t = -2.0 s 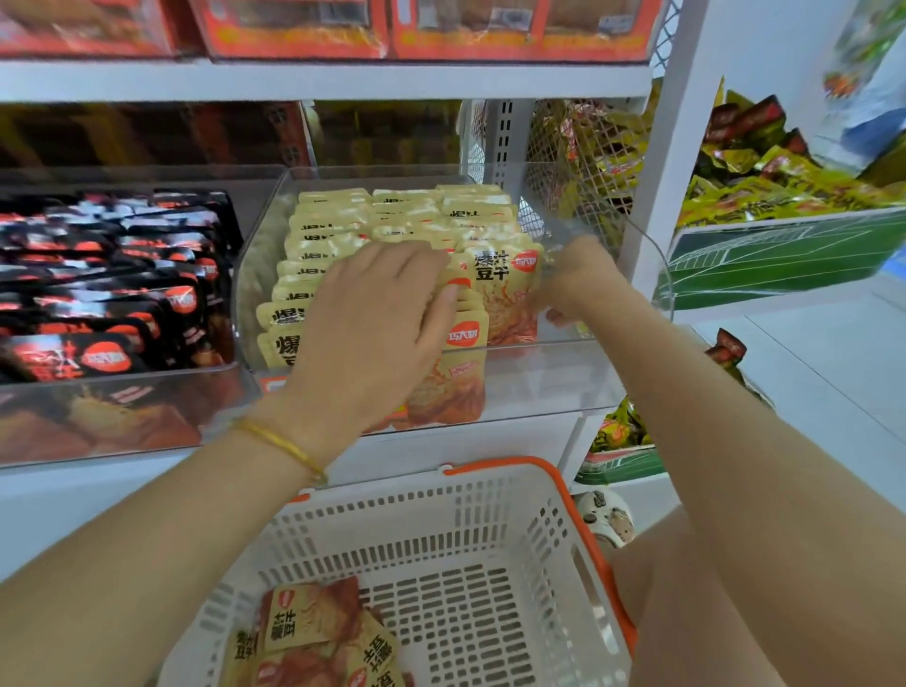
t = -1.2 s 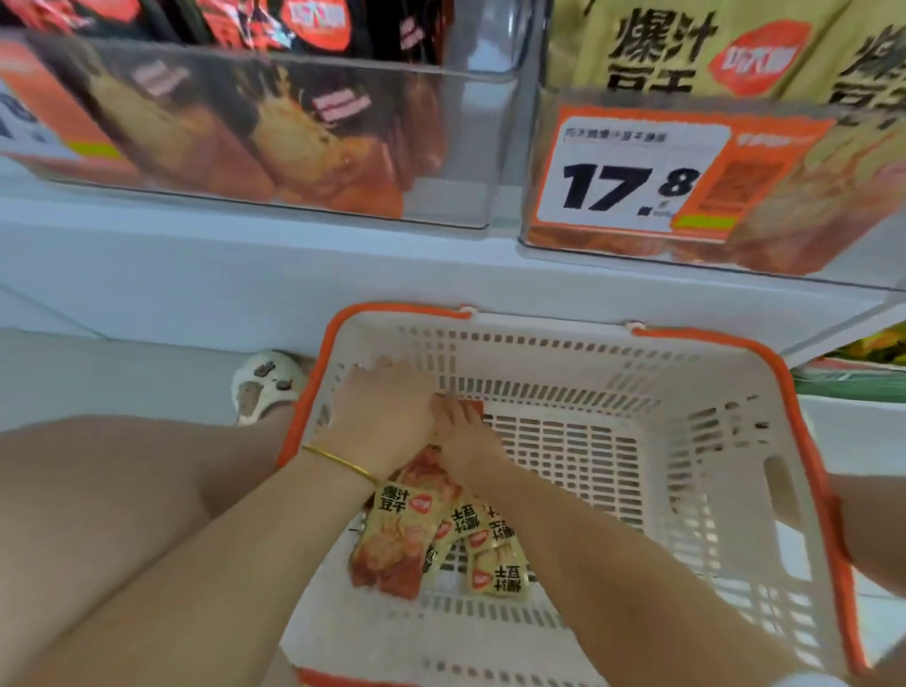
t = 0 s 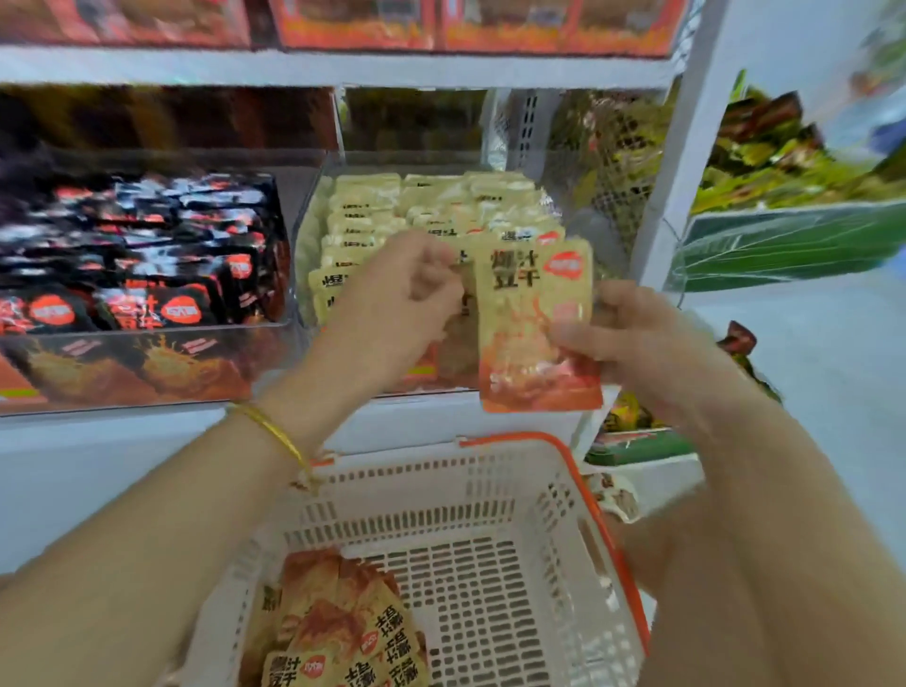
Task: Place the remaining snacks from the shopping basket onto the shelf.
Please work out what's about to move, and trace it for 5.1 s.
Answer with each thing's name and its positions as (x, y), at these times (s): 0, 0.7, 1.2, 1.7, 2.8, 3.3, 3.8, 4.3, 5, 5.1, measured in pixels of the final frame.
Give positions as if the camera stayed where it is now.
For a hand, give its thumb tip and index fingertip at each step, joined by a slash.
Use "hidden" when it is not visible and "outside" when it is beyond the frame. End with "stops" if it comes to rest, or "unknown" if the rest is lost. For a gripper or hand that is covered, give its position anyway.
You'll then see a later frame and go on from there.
yellow dried tofu snack packet: (535, 323) (526, 274) (531, 279) (531, 279) (531, 279) hidden hidden hidden hidden hidden
yellow dried tofu snack packet: (299, 671) (299, 671) (299, 671) outside (605, 200) (526, 275) (538, 282) stops
yellow dried tofu snack packet: hidden hidden hidden hidden hidden hidden (313, 641) (303, 686) (353, 566) (367, 545)
left hand: (454, 281)/(467, 266) (492, 251)/(487, 240) (364, 487)/(377, 488) (307, 510)/(316, 519) (517, 228)/(497, 224) (501, 245)/(485, 263) (409, 409)/(421, 399) (310, 536)/(307, 542) (362, 526)/(353, 533) (368, 525)/(358, 524)
right hand: (542, 336)/(542, 321) (531, 299)/(558, 272) (420, 453)/(425, 444) (309, 676)/(310, 641) (589, 212)/(599, 188) (520, 287)/(545, 271) (497, 351)/(499, 341) (333, 684)/(288, 641) (359, 561)/(354, 535) (368, 567)/(366, 530)

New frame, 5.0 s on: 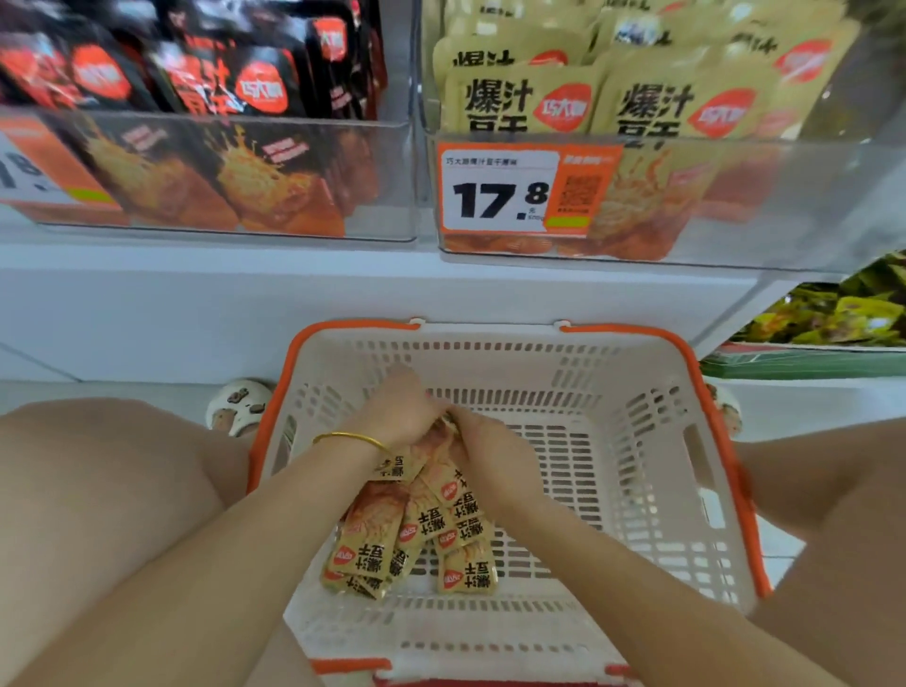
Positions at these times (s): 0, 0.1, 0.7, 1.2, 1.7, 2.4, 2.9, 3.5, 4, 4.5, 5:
yellow dried tofu snack packet: (440, 436) (459, 420) outside (741, 116) (789, 99) (789, 99) (789, 99) (789, 99) hidden hidden hidden
yellow dried tofu snack packet: hidden hidden (487, 477) (487, 477) (487, 477) (457, 485) (499, 440) (737, 275) (839, 14) (746, 137) (790, 144)
left hand: (451, 399)/(439, 404) (458, 400)/(449, 397) (784, 18)/(762, 23) (801, 15)/(699, 37) (516, 319)/(532, 298) (410, 397)/(410, 394) (485, 471)/(469, 457) (666, 192)/(633, 218) (736, 83)/(710, 32) (739, 88)/(704, 34) (428, 390)/(440, 375)
right hand: (445, 432)/(439, 406) (456, 441)/(454, 404) outside (741, 131)/(772, 108) (620, 264)/(633, 250) (467, 501)/(451, 465) (499, 427)/(493, 433) (733, 290)/(712, 246) (817, 58)/(845, 2) (774, 136)/(828, 133) (528, 364)/(518, 353)

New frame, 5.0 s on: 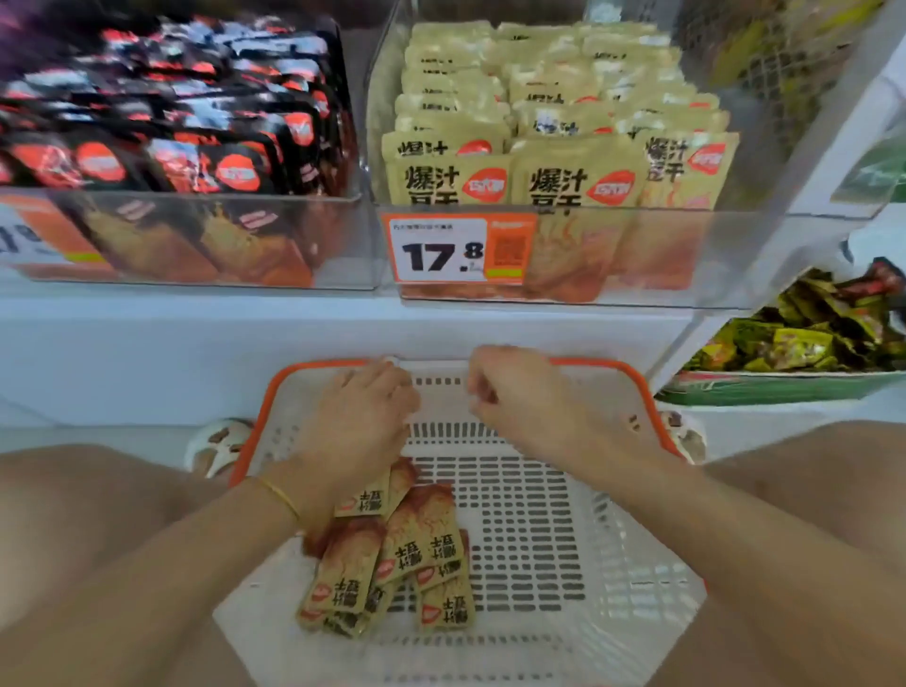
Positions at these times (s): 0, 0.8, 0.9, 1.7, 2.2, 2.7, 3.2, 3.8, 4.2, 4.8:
yellow dried tofu snack packet: hidden (391, 498) (392, 500) (493, 412) (811, 34) (645, 221) (678, 200) stops
yellow dried tofu snack packet: hidden hidden hidden hidden hidden hidden hidden (407, 498) (440, 478) (624, 345)
left hand: (393, 425)/(406, 411) (340, 456)/(336, 452) (337, 459)/(333, 456) (487, 416)/(523, 399) (663, 55)/outside (628, 180)/(639, 119) (395, 414)/(412, 404) (360, 440)/(363, 430) (427, 440)/(419, 456) (613, 279)/(626, 236)
right hand: (482, 398)/(473, 389) (377, 532)/(366, 480) (378, 545)/(371, 487) (516, 344)/(523, 382) (847, 34)/(865, 17) (687, 196)/(713, 215) (485, 411)/(478, 403) (410, 521)/(396, 481) (460, 492)/(459, 478) (637, 327)/(629, 283)

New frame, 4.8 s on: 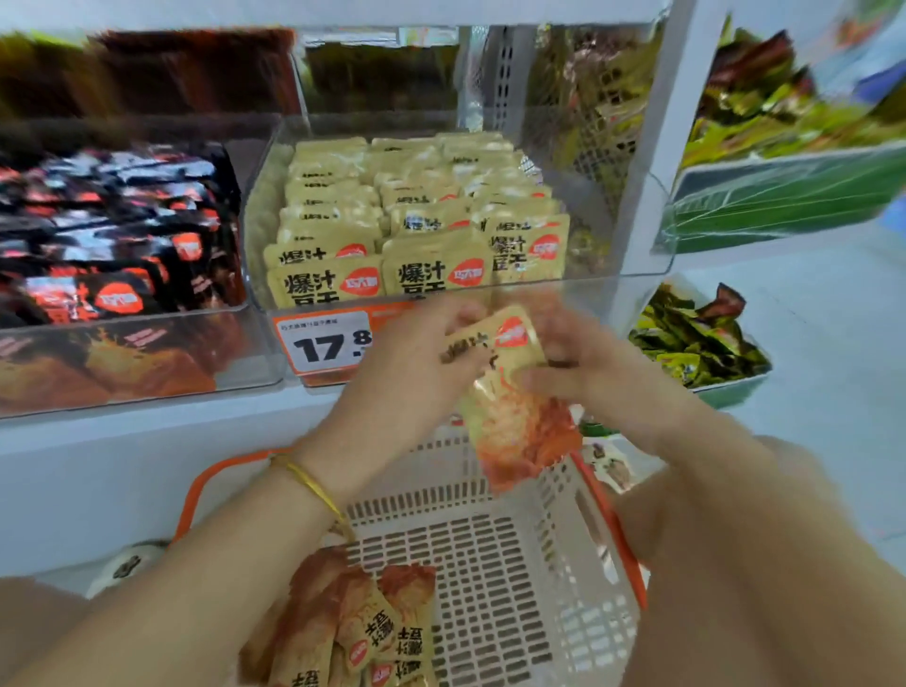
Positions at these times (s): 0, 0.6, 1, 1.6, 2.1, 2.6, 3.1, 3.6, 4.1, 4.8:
yellow dried tofu snack packet: (512, 397) (528, 279) (533, 281) (531, 288) (530, 294) (530, 294) (530, 294) hidden hidden hidden
yellow dried tofu snack packet: (367, 618) (367, 618) (367, 618) (360, 617) (378, 575) (446, 476) (581, 178) (534, 291) (545, 280) (545, 280)
yellow dried tofu snack packet: hidden hidden hidden hidden (442, 592) (442, 592) (442, 592) (442, 592) (442, 592) (442, 617)
left hand: (484, 345)/(488, 307) (481, 262)/(470, 217) (422, 358)/(442, 330) (301, 541)/(311, 530) (359, 537)/(369, 515) (457, 466)/(448, 452) (554, 113)/(564, 102) (510, 243)/(501, 236) (369, 529)/(378, 528) (351, 559)/(359, 553)
right hand: (514, 382)/(501, 345) (554, 247)/(552, 201) (567, 259)/(571, 234) (374, 658)/(353, 590) (381, 550)/(386, 562) (456, 426)/(449, 435) (592, 154)/(620, 120) (559, 246)/(574, 227) (423, 519)/(412, 503) (439, 600)/(423, 557)

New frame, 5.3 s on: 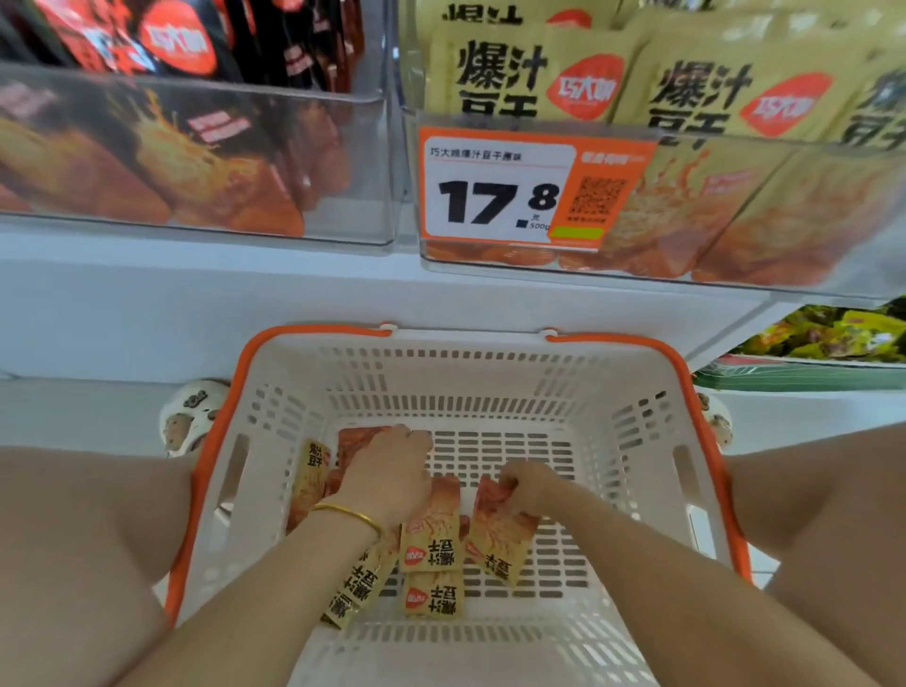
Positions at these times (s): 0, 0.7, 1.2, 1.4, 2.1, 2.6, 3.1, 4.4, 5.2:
yellow dried tofu snack packet: (501, 528) (864, 239) outside outside (870, 176) (870, 176) (870, 176) hidden hidden
yellow dried tofu snack packet: (432, 524) (432, 524) (432, 524) (432, 524) (432, 524) (427, 519) (474, 462) outside (866, 174)
left hand: (425, 462)/(427, 439) outside outside outside (460, 421)/(481, 407) (388, 460)/(398, 431) (462, 499)/(465, 446) outside (756, 241)/(815, 196)
right hand: (502, 511)/(500, 492) (877, 246)/outside outside outside (570, 367)/(558, 349) (419, 568)/(411, 497) (468, 443)/(450, 448) outside outside

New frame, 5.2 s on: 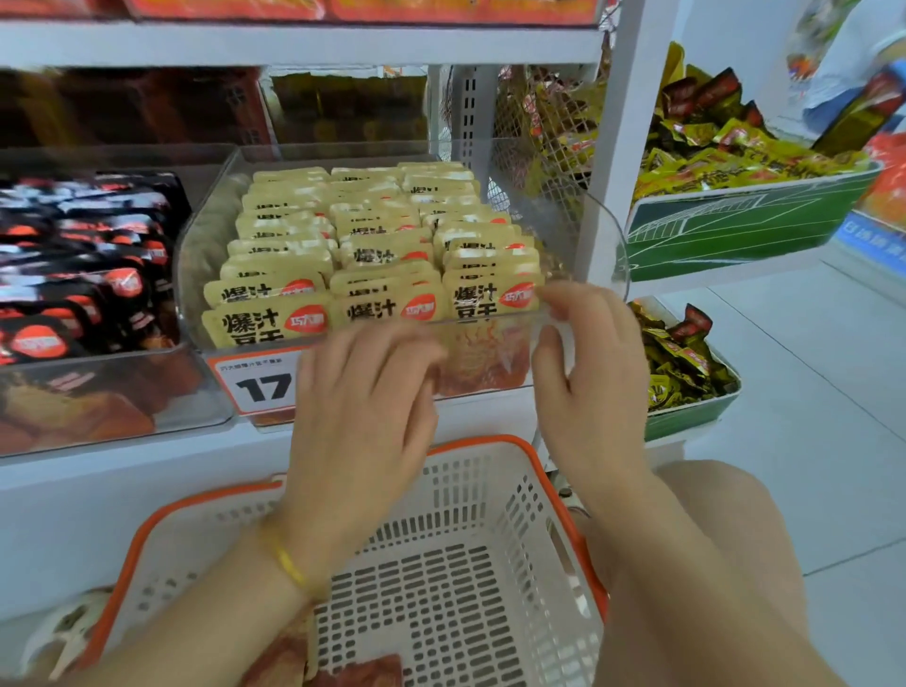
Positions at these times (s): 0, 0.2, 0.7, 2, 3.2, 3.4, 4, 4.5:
yellow dried tofu snack packet: (365, 674) (365, 674) outside (204, 265) (280, 345) stops
yellow dried tofu snack packet: outside outside outside outside outside outside outside (330, 549)
left hand: (418, 381)/(436, 353) (335, 548)/(354, 532) (286, 602)/(304, 591) (214, 247)/(202, 192) (224, 478)/(239, 457) (223, 564)/(244, 549) (215, 612)/(232, 600) (340, 592)/(326, 549)
right hand: (550, 331)/(540, 294) (407, 492)/(401, 490) outside/(350, 663) (293, 282)/(295, 265) (311, 419)/(301, 413) (298, 580)/(284, 574) outside (325, 519)/(301, 572)

